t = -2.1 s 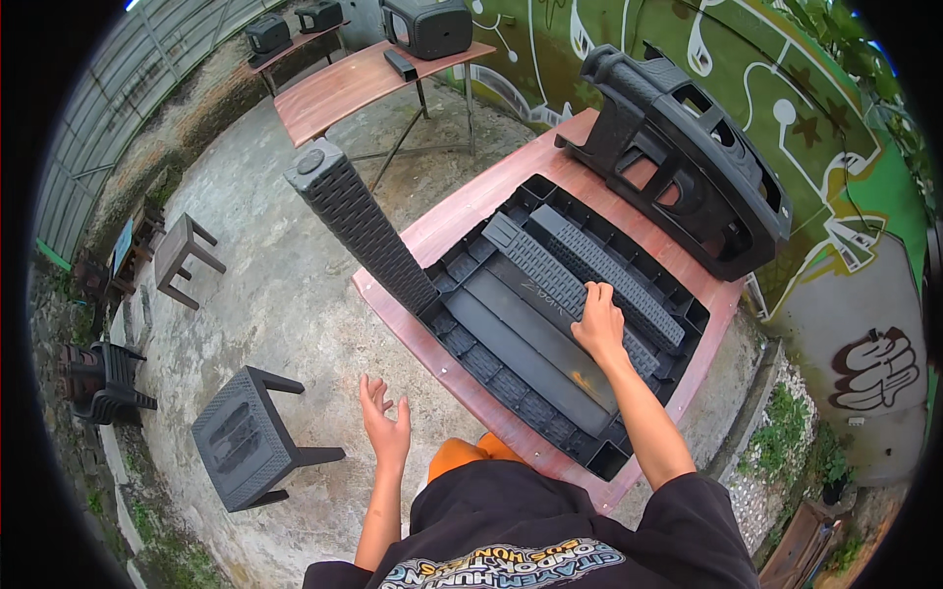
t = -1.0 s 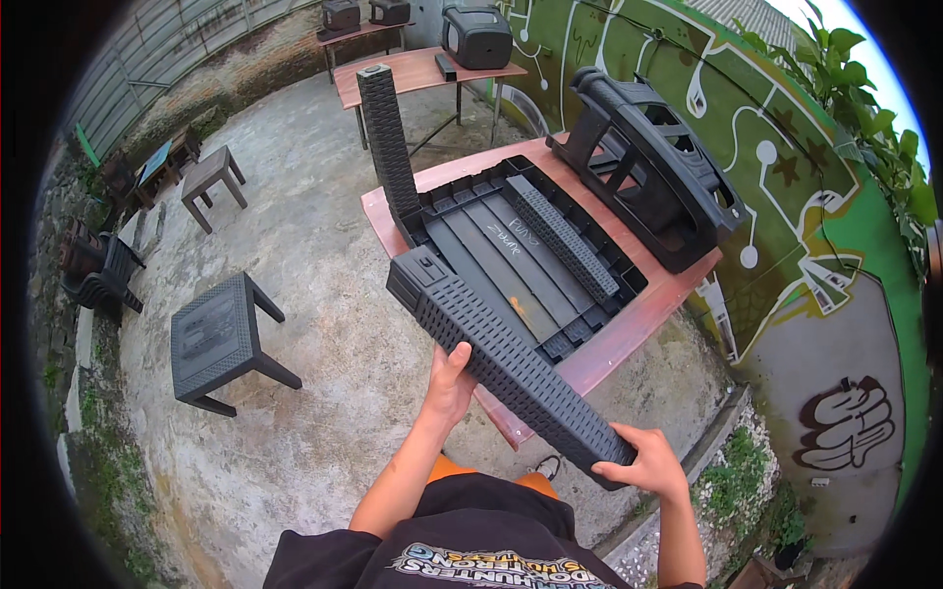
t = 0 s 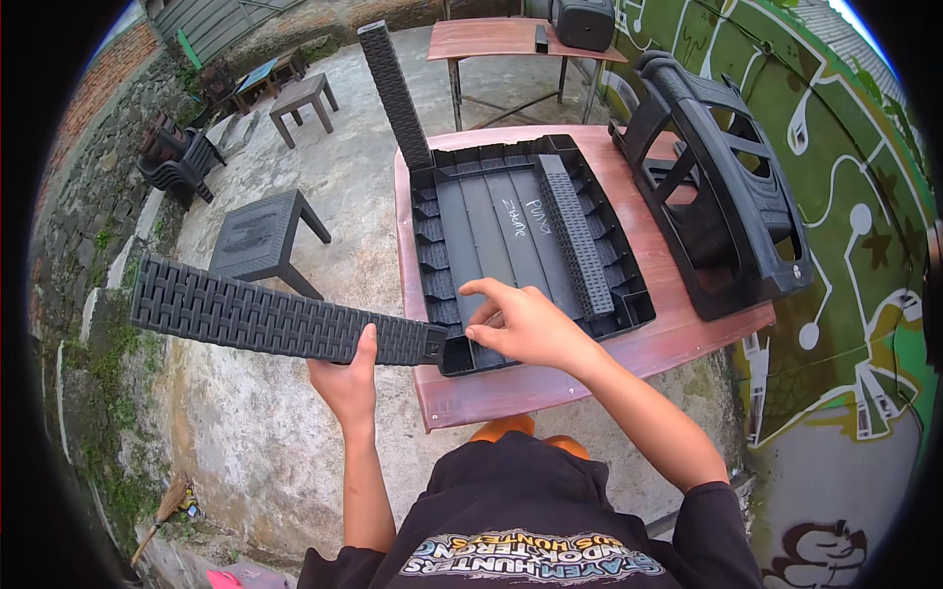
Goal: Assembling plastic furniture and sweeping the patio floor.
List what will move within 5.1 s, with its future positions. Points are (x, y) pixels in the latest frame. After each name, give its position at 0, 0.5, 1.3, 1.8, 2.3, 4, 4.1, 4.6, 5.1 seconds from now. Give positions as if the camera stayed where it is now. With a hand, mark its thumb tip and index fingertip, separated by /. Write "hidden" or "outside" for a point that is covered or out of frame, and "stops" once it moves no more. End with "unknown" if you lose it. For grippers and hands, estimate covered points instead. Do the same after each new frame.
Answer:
dark woven-pattern plastic table leg: (287, 324) (327, 335) (373, 331) (390, 341) (397, 345) (401, 351) stops
dark woven-pattern plastic table leg: (576, 233) (576, 233) (576, 233) (576, 233) (576, 233) (705, 323) (744, 322) (749, 297) (747, 297)
left hand: (366, 329)/(338, 321) (404, 337)/(362, 343) (441, 338)/(407, 345) (436, 349)/(407, 357) (436, 350)/(403, 362) (686, 305)/(698, 264) (715, 312)/(722, 261) (724, 312)/(716, 260) (706, 309)/(709, 266)
right hand: (474, 334)/(467, 296) (465, 344)/(437, 326) (463, 348)/(447, 341) (493, 274)/(480, 271) (529, 224)/(517, 220) (783, 294)/(729, 301) (861, 305)/(802, 266) (837, 281)/(839, 217) (840, 304)/(832, 216)

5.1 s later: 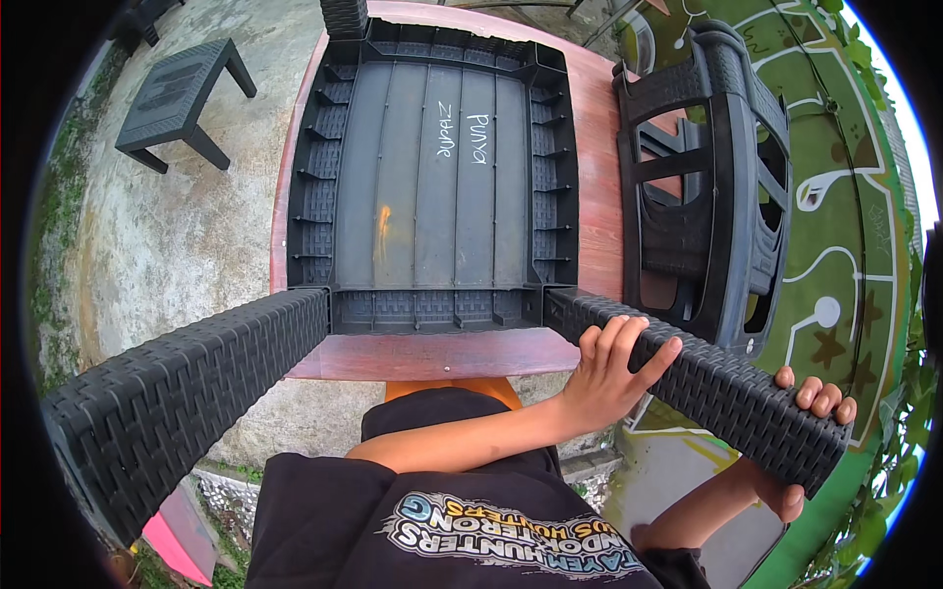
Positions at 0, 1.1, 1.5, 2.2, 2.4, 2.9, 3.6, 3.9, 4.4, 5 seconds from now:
dark woven-pattern plastic table leg: (693, 378) (678, 378) (681, 367) (726, 377) (692, 321) (631, 243) (628, 276) (625, 269) (792, 136) (753, 273)
left hand: (640, 366)/(673, 340) (632, 369)/(664, 338) (621, 372)/(653, 335) (609, 360)/(625, 303) (593, 336)/(614, 270) (558, 319)/(567, 251) (533, 324)/(530, 260) (513, 306)/(507, 246) (536, 307)/(532, 253) (628, 331)/(640, 269)
right hand: (778, 512)/(840, 412) (761, 542)/(833, 434) (757, 550)/(832, 444) (736, 482)/(814, 394) (753, 386)/(823, 274) (777, 405)/(814, 281) (784, 414)/(811, 267) (813, 355)/(811, 228) (830, 333)/(821, 244) (812, 336)/(838, 226)

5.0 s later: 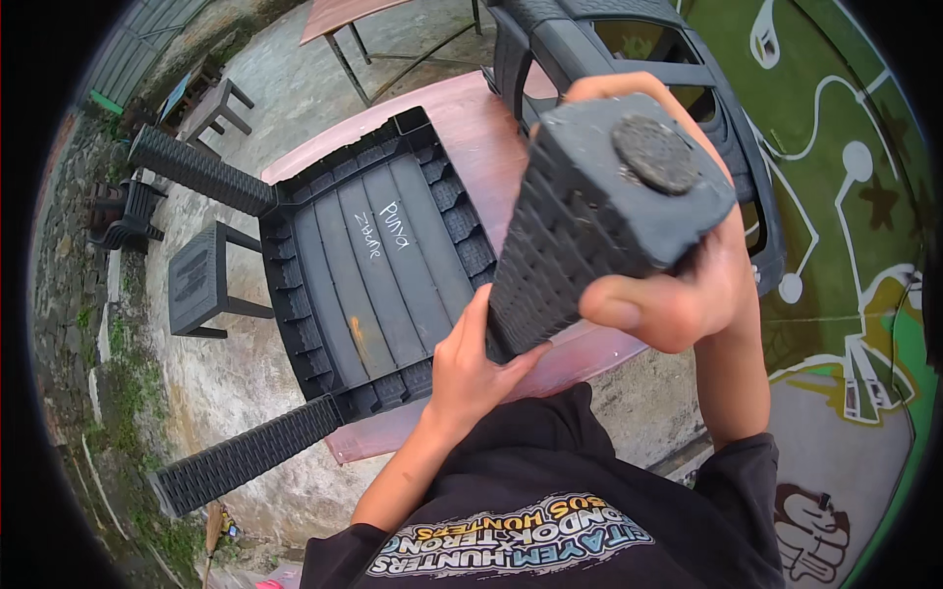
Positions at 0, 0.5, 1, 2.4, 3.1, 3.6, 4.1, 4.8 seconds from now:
dark woven-pattern plastic table leg: (575, 236) (527, 182) (400, 39) (395, 35) (396, 41) (389, 51) stops
left hand: (538, 349)/(498, 290) (542, 254)/(478, 173) (446, 62)/(378, 46) (437, 55)/(385, 50) (430, 75)/(382, 73) (422, 368)/(419, 370) (260, 479)/(177, 451) (285, 475)/(250, 475)
right hand: (554, 330)/(554, 87) (825, 122)/outside outside outside outside (473, 188)/(489, 165) (514, 305)/(538, 268) (467, 432)/(492, 419)

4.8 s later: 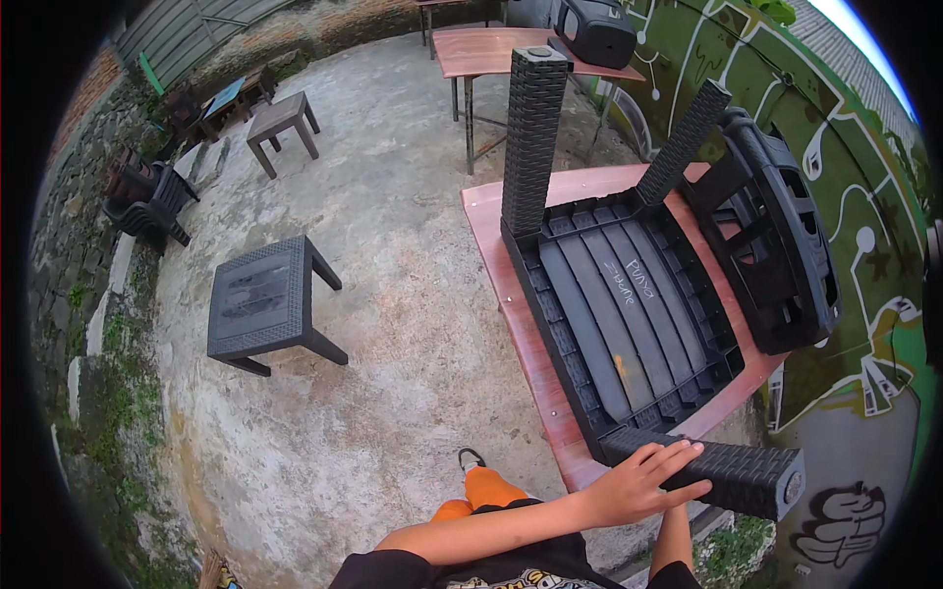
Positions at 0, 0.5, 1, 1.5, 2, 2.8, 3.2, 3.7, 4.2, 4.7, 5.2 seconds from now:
dark woven-pattern plastic table leg: (560, 49) (560, 49) (560, 49) (560, 52) (572, 59) (369, 217) (410, 468) outside (809, 529) (851, 393) (827, 355)
left hand: (672, 492)/(709, 477) (405, 292)/(416, 288) (475, 106)/(485, 95) (555, 63)/(567, 58) (558, 54)/(579, 51) (402, 212)/(424, 251) (503, 480)/(491, 485) (688, 572)/(675, 580) (779, 442)/(780, 451) (771, 391)/(756, 382) (773, 369)/(776, 351)
right hand: (656, 461)/(673, 446) (479, 494)/(478, 494) (471, 176)/(478, 177) (494, 214)/(501, 230) (482, 164)/(494, 181) (318, 233)/(334, 286) (298, 446)/(334, 490) outside unknown

